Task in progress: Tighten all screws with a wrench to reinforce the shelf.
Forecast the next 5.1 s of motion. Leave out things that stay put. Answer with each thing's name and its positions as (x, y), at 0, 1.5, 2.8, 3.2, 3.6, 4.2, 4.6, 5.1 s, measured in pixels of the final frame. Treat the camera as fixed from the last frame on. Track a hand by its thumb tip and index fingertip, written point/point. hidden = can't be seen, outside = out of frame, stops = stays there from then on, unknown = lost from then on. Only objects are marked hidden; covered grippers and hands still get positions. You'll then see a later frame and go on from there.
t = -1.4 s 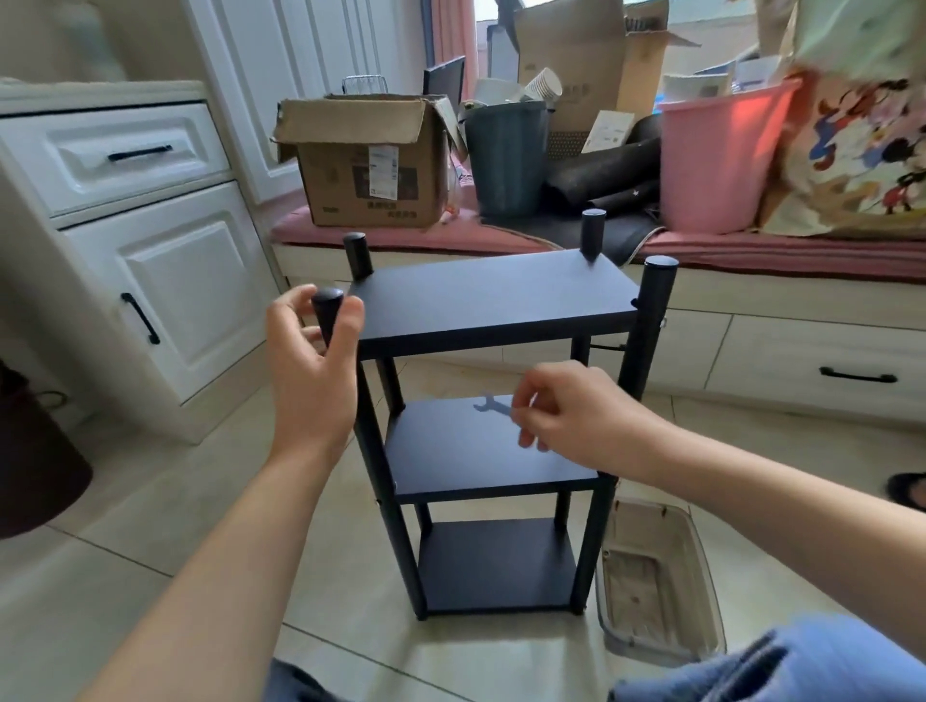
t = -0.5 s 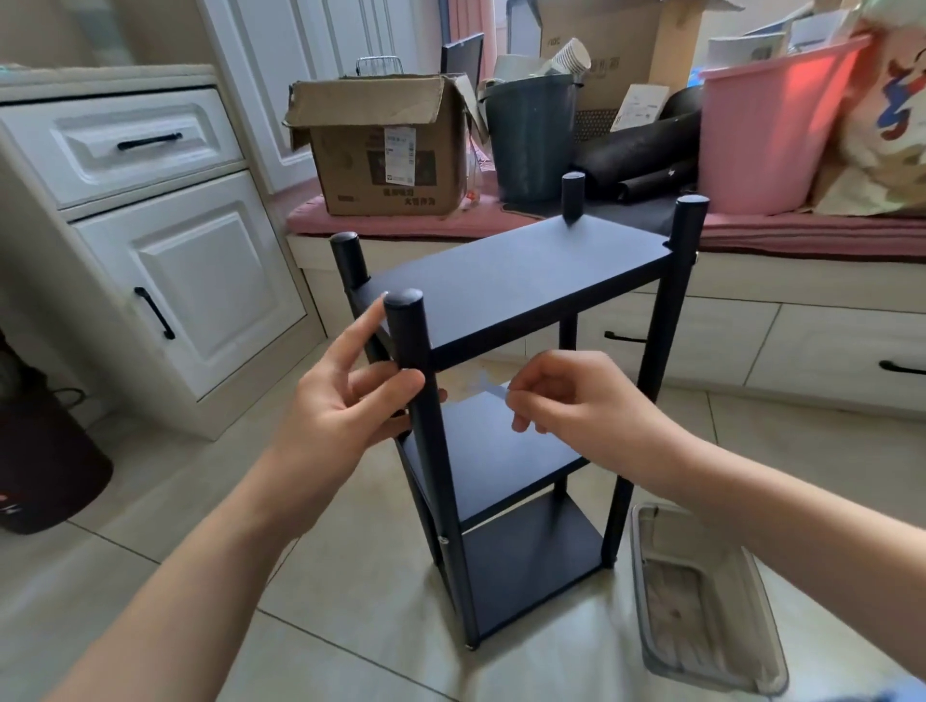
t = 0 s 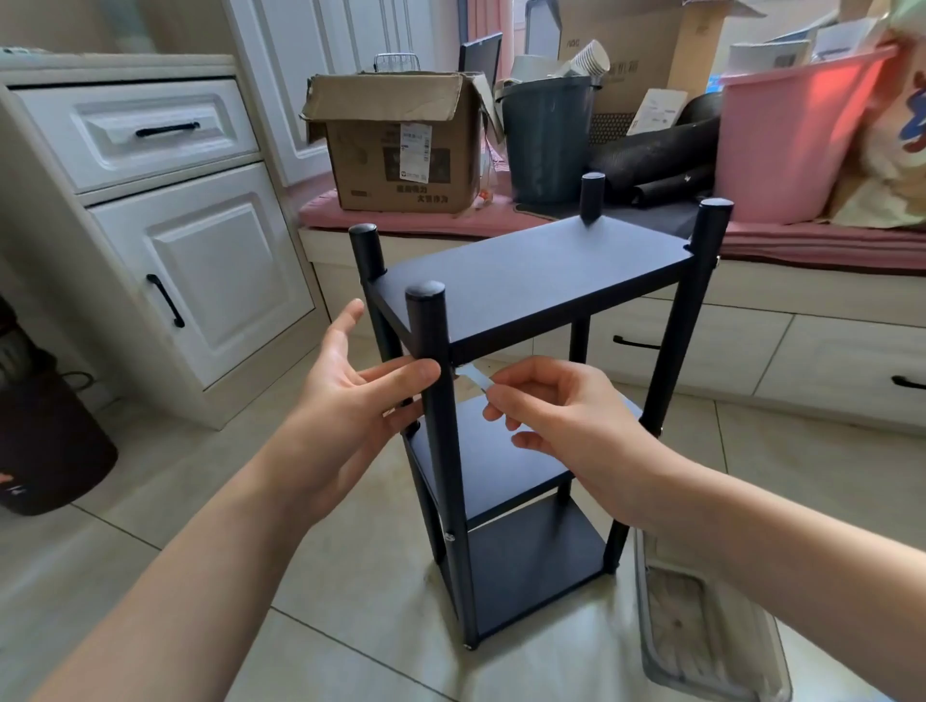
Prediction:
left hand: (434, 374)/(357, 288) (434, 368)/(381, 296) (427, 367)/(431, 311) stops
right hand: (487, 389)/(483, 390) (471, 371)/(471, 367) (453, 383)/(434, 380) (495, 370)/(473, 376) (495, 368)/(470, 366) (472, 384)/(455, 380) (447, 378)/(433, 385) (479, 374)/(460, 371)

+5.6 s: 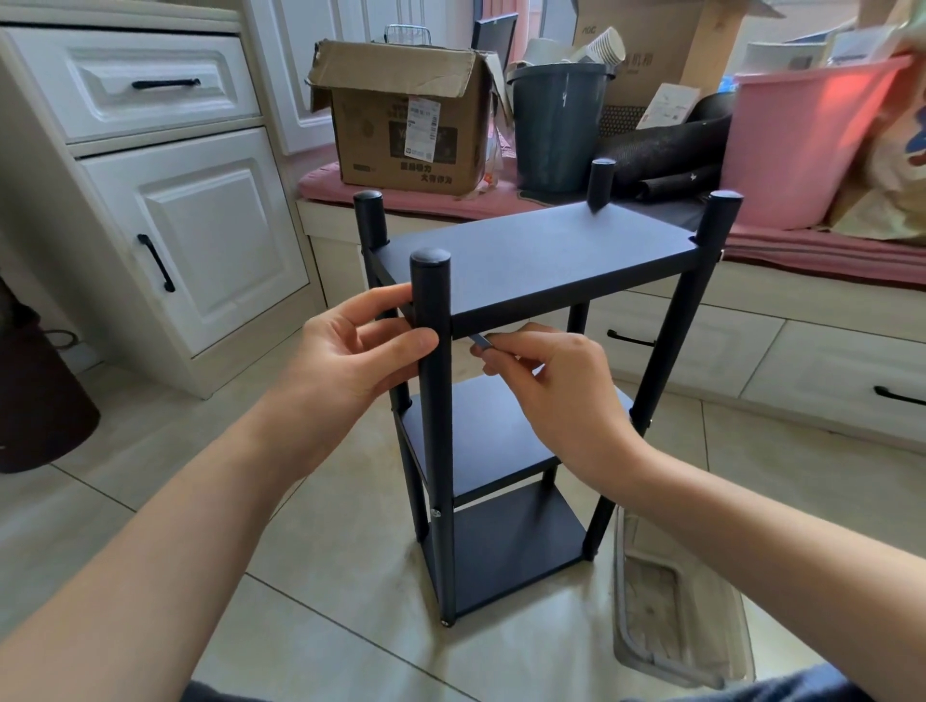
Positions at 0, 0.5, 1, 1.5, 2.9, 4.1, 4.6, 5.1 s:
black three-tier shelf: (496, 439) (490, 443) (484, 444) (480, 442) (522, 386) (498, 394) (540, 409) (556, 415)
small metal wrench: (482, 343) (468, 353) (459, 346) hidden (545, 257) (563, 348) (603, 343) (596, 337)
left hand: (428, 336)/(434, 288) (429, 334)/(437, 288) (429, 338)/(434, 291) (426, 341)/(433, 291) (524, 336)/(457, 253) (445, 345)/(441, 342) (517, 334)/(520, 386) (478, 257)/(525, 349)
right hand: (490, 351)/(474, 350) (468, 363)/(459, 360) (448, 352)/(442, 352) (445, 359)/(434, 364) (548, 276)/(534, 276) (577, 362)/(570, 372) (613, 355)/(604, 364) (606, 348)/(591, 356)

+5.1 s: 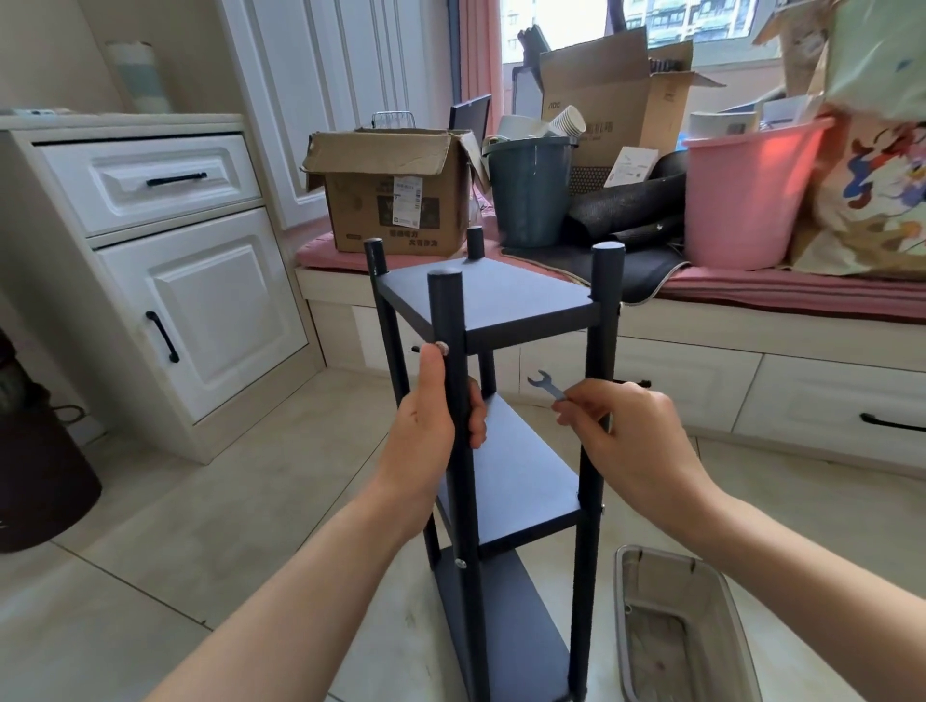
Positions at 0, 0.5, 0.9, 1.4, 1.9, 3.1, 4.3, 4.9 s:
black three-tier shelf: (514, 470) (497, 487) (466, 483) (460, 478) (452, 470) (447, 483) (453, 480) (453, 493)
small metal wrench: (556, 392) (483, 367) (438, 355) (430, 333) (435, 330) (418, 341) (430, 327) (417, 338)
left hand: (435, 335)/(485, 410) (388, 316)/(449, 393) (359, 305)/(407, 353) (359, 300)/(407, 338) (362, 300)/(400, 319) (365, 309)/(406, 328) (377, 320)/(394, 337) (378, 329)/(396, 342)
right hand: (565, 402)/(553, 410) (490, 385)/(488, 413) (446, 368)/(440, 394) (442, 341)/(432, 363) (443, 337)/(428, 351) (420, 345)/(403, 357) (439, 336)/(422, 340) (418, 351)/(409, 355)

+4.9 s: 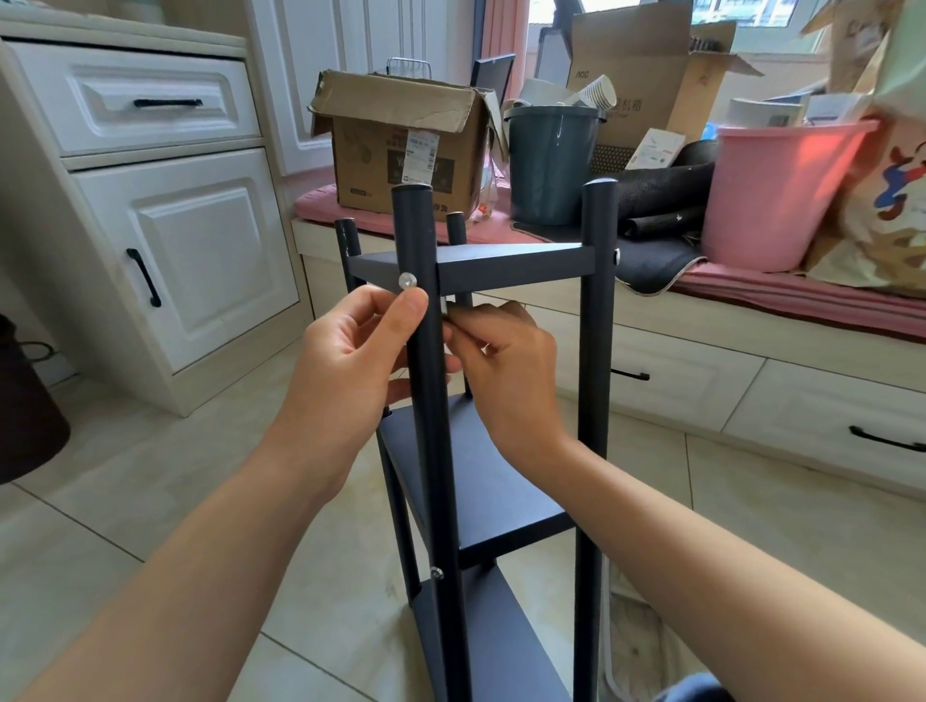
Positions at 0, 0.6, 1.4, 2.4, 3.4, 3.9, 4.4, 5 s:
black three-tier shelf: (485, 485) (486, 481) (491, 480) (483, 479) (479, 505) (446, 523) (436, 511) (434, 445)
small metal wrench: (446, 308) (446, 302) (466, 303) hidden (466, 373) (446, 378) (427, 369) (511, 376)
left hand: (418, 293)/(429, 310) (417, 291)/(427, 312) (418, 286)/(429, 306) (417, 294)/(429, 311) (404, 279)/(419, 303) (381, 276)/(401, 302) (353, 269)/(362, 300) (364, 293)/(372, 303)
right hand: (447, 323)/(436, 325) (454, 314)/(436, 317) (477, 316)/(458, 312) (445, 310)/(437, 308) (466, 394)/(441, 407) (432, 400)/(426, 413) (411, 393)/(407, 396) (516, 393)/(487, 390)

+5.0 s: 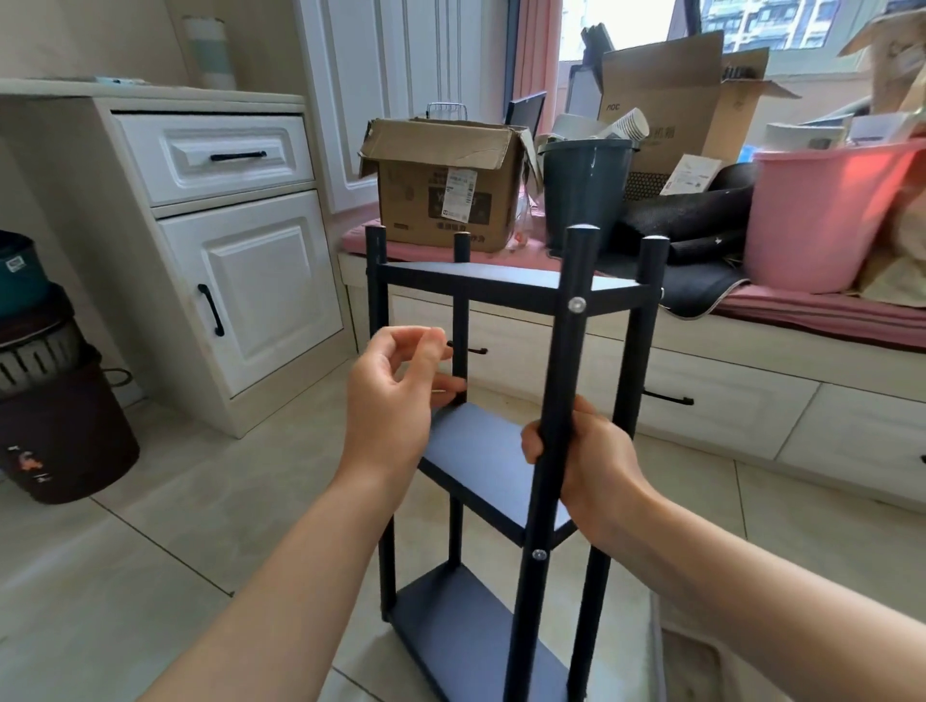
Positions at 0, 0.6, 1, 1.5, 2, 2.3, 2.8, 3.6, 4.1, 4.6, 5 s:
black three-tier shelf: (489, 466) (523, 477) (536, 477) (501, 507) (502, 493) (527, 492) (525, 499) (535, 507) (536, 509) (539, 511) (548, 515)
small metal wrench: (563, 401) (629, 407) (654, 397) (684, 386) (652, 370) (659, 371) (552, 367) (504, 354) (501, 342) (497, 350) (494, 349)
left hand: (429, 325)/(435, 333) (386, 355)/(379, 365) (393, 351)/(406, 376) (371, 352)/(381, 392) (377, 345)/(388, 387) (427, 327)/(431, 358) (427, 308)/(450, 358) (447, 303)/(482, 364) (450, 307)/(486, 368) (456, 307)/(499, 370) (475, 317)/(498, 381)
right hand: (566, 417)/(540, 413) (649, 448)/(635, 440) (677, 442)/(671, 440) (683, 404)/(666, 414) (655, 385)/(639, 394) (668, 385)/(649, 398) (561, 385)/(548, 388) (517, 371)/(506, 383) (513, 357)/(494, 374) (506, 366)/(490, 374) (501, 360)/(486, 380)

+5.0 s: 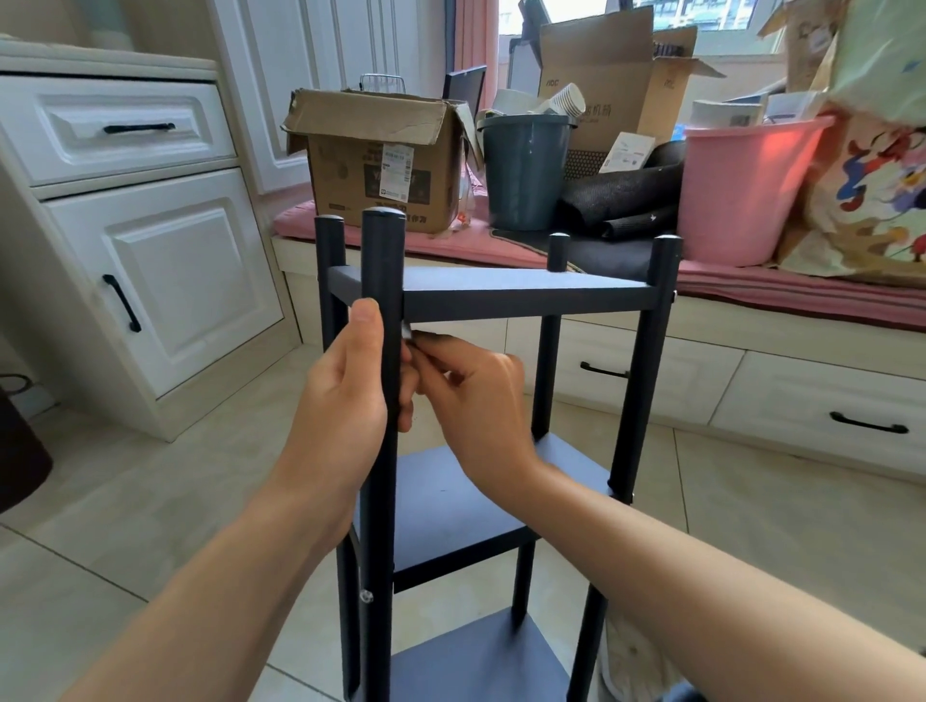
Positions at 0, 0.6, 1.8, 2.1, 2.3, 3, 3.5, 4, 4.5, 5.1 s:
black three-tier shelf: (456, 507) (440, 509) (451, 511) (449, 511) (451, 512) (463, 512) (456, 501) (442, 491) (441, 500) (441, 499)
left hand: (363, 298)/(406, 367) (342, 299)/(393, 366) (348, 296)/(401, 362) (343, 294)/(395, 360) (350, 294)/(400, 362) (366, 296)/(415, 367) (366, 296)/(417, 368) (350, 281)/(401, 352) stops
right hand: (414, 345)/(400, 366) (400, 350)/(392, 361) (431, 346)/(418, 345) (434, 345)/(422, 346) (430, 345)/(416, 348) (427, 341)/(417, 333) (411, 334)/(400, 337) (418, 345)/(403, 359) (422, 340)/(404, 353) (417, 337)/(404, 347)

